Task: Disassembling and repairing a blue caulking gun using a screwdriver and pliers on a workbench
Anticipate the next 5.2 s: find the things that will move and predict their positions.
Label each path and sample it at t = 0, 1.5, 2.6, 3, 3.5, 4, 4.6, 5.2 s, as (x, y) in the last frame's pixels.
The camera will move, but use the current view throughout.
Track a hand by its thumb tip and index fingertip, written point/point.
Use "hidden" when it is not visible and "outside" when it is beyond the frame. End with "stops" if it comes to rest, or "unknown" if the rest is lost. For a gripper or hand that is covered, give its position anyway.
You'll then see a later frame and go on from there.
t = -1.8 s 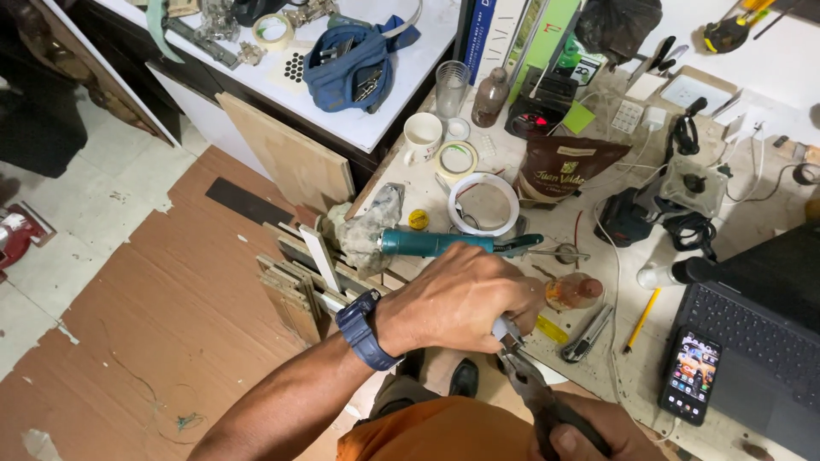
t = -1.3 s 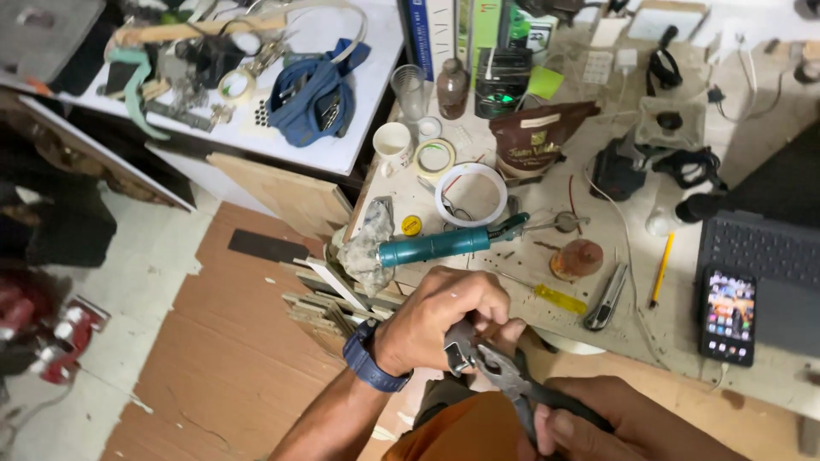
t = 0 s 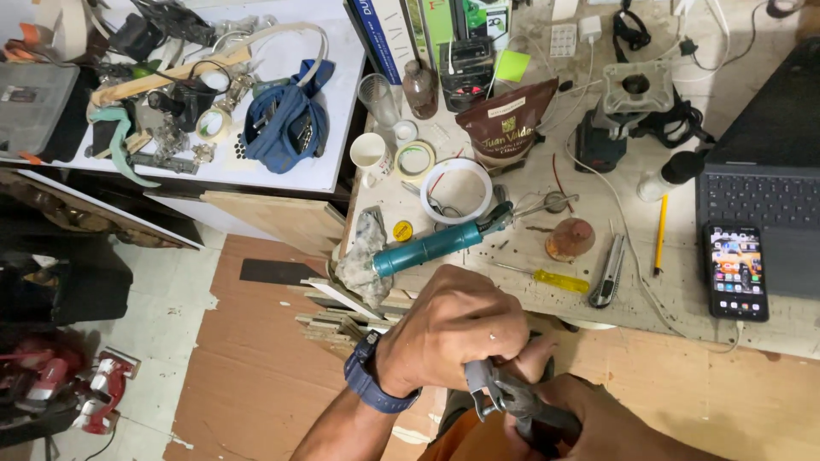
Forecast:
black-handled pliers: (523, 400) (501, 336) (487, 343) (490, 346) (502, 374) (500, 382) (501, 385) (511, 393)
grey metal trigger lever: (482, 383) (451, 271) (454, 293) (454, 295) (464, 333) (456, 346) (470, 357) (478, 367)
left hand: (553, 331)/(490, 345) (517, 283)/(477, 278) (521, 280)/(468, 297) (522, 276)/(465, 300) (534, 302)/(471, 325) (528, 304)/(463, 326) (546, 319)/(475, 337) (557, 330)/(482, 347)
right hand: outside/(526, 450) (521, 361)/(543, 406) (506, 364)/(499, 404) (516, 351)/(485, 392) outside/(507, 454) (484, 422)/(510, 422) (508, 410)/(504, 432) (517, 430)/(505, 439)

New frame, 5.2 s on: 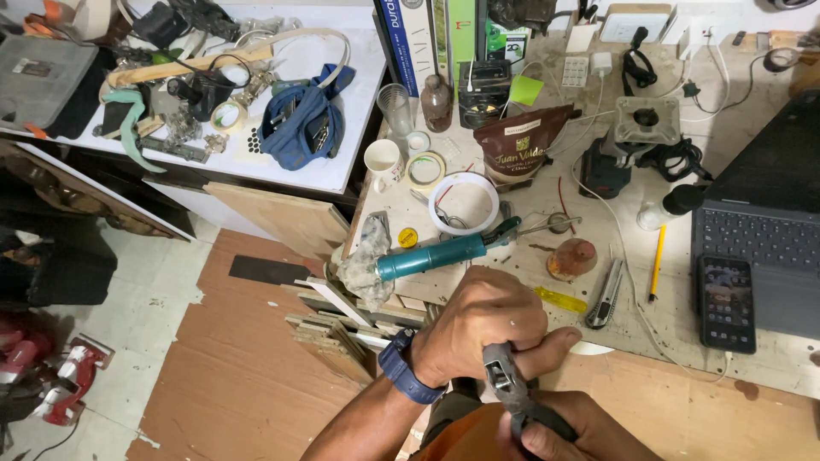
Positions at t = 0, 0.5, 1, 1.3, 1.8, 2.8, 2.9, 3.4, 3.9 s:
black-handled pliers: (515, 397) (518, 409) (496, 359) (522, 353) (530, 359) (522, 337) (519, 339) (505, 341) (506, 344)
grey metal trigger lever: (498, 361) (505, 371) (470, 314) (443, 268) (451, 280) (455, 268) (456, 269) (457, 275) (444, 270)
left hand: (578, 330)/(503, 342) (583, 335)/(514, 348) (529, 293)/(483, 313) (501, 280)/(461, 281) (404, 227)/(464, 280) (426, 209)/(461, 265) (428, 209)/(463, 265) (429, 221)/(474, 278) (409, 213)/(451, 268)
right hand: (522, 433)/(506, 443) outside/(517, 453) (506, 393)/(483, 406) (536, 378)/(488, 394) (538, 382)/(489, 399) (530, 351)/(490, 377) (528, 351)/(489, 379) (517, 361)/(480, 387) (517, 357)/(479, 389)

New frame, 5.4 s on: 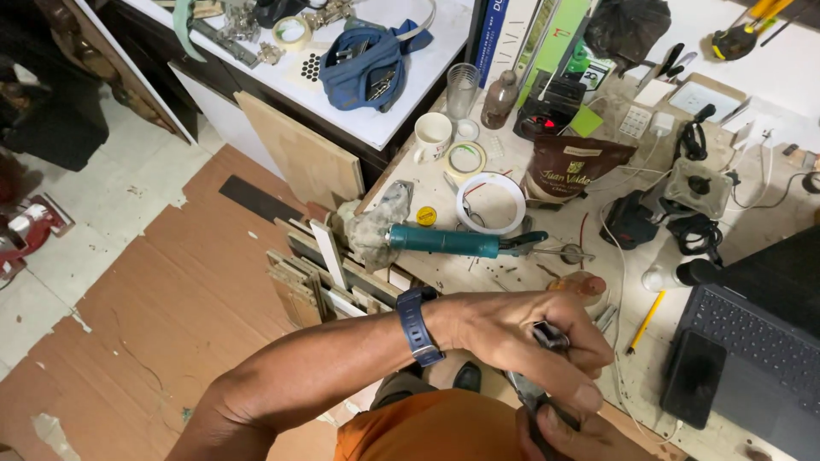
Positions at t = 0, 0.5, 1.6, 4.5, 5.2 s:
black-handled pliers: (532, 394) (506, 390) (501, 361) (512, 361) (545, 345)
grey metal trigger lever: (548, 337) (528, 330) (517, 286) (560, 325) (573, 305)
left hand: (597, 391)/(538, 353) (573, 389)/(514, 354) (574, 320)/(508, 314) (553, 321)/(579, 354) (577, 315)/(595, 292)
right hand: (534, 408)/(531, 455) (512, 403)/(511, 457) (497, 374)/(479, 428) (511, 380)/(488, 386) (538, 356)/(517, 397)

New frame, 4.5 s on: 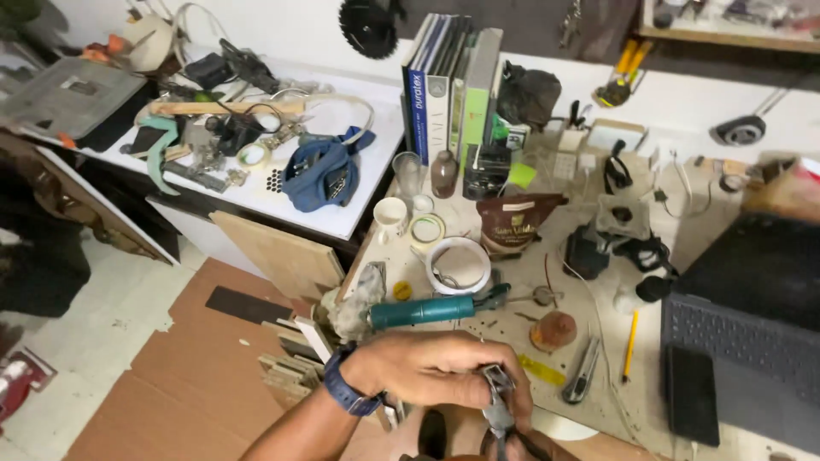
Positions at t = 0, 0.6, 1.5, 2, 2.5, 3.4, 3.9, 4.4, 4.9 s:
black-handled pliers: (501, 416) (519, 393) (537, 381) hidden hidden (515, 356) (512, 351) (518, 365) (513, 371)
grey metal trigger lever: (496, 379) (508, 356) (508, 354) (548, 351) (534, 315) (499, 298) (496, 307) (510, 326) (497, 339)
left hand: (483, 379)/(522, 401) (514, 365)/(522, 341) (523, 370)/(537, 336) (554, 332)/(567, 334) (553, 334)/(553, 287) (485, 293)/(517, 299) (490, 316)/(526, 319) (533, 335)/(533, 320) (521, 346)/(526, 329)
right hand: (503, 437)/(485, 448) (514, 406)/(507, 454) (500, 399)/(517, 427) (496, 391)/(498, 382) unknown

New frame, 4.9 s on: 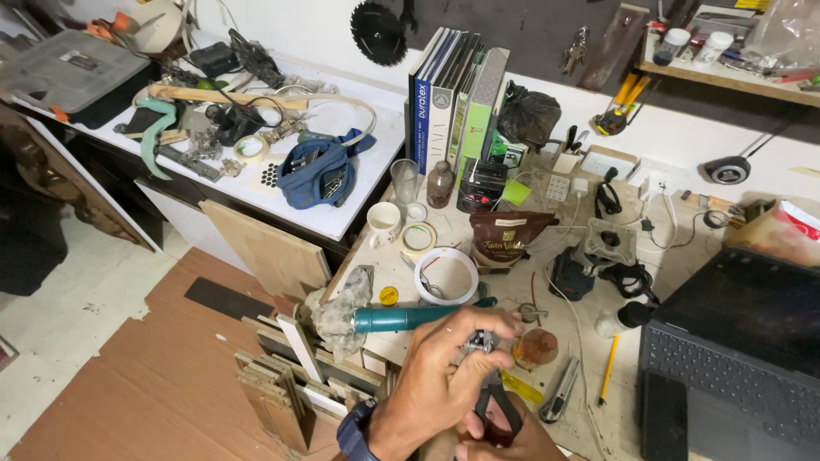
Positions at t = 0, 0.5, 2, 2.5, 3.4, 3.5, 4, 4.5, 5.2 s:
black-handled pliers: (492, 382) (497, 406) (490, 396) (483, 389) (471, 378) (471, 378) (482, 395) (486, 380) (486, 374)
grey metal trigger lever: (482, 342) (494, 359) (442, 296) (444, 299) (443, 307) (444, 309) (446, 304) (459, 316) (462, 324)
left hand: (505, 351)/(510, 335) (490, 359)/(518, 349) (434, 281)/(461, 293) (430, 278)/(466, 290) (427, 288)/(469, 298) (427, 292)/(471, 287) (459, 328)/(469, 293) (468, 336)/(483, 305) (472, 346)/(489, 323)
right hand: (454, 446)/(480, 432) (446, 419)/(447, 405) (484, 423)/(442, 421) (476, 418)/(441, 418) (472, 416)/(444, 432) (471, 416)/(445, 432) (478, 427)/(440, 423) (480, 424)/(441, 414) (487, 408)/(435, 414)

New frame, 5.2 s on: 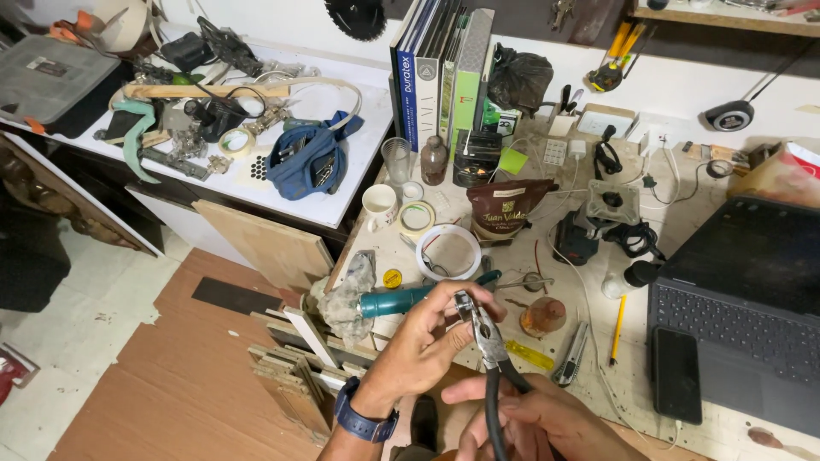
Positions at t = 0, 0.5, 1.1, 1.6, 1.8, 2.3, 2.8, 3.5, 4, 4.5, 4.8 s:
black-handled pliers: (493, 351) (491, 357) (477, 390) (472, 393) (470, 377) (480, 387) (489, 350) (480, 355) (471, 357) (462, 363) (461, 361)
grey metal trigger lever: (464, 303) (461, 310) (465, 349) (469, 354) (458, 334) (454, 289) (454, 292) (450, 310) (450, 320) (443, 328) (433, 299)
left hand: (475, 326)/(491, 300) (465, 331)/(488, 301) (465, 366)/(494, 342) (470, 367)/(492, 347) (459, 344)/(483, 329) (398, 274)/(440, 270) (414, 284)/(450, 274) (438, 330)/(465, 299) (451, 331)/(469, 307) (447, 334)/(460, 311) (404, 308)/(428, 285)
right hand: (496, 385)/(445, 394) (491, 396)/(475, 413) (447, 447)/(476, 442) (434, 439)/(460, 435) (435, 433)/(459, 427) (484, 413)/(442, 404) (499, 372)/(455, 388) (477, 375)/(457, 415) (463, 376)/(463, 406) (449, 376)/(456, 415) (459, 381)/(441, 403)

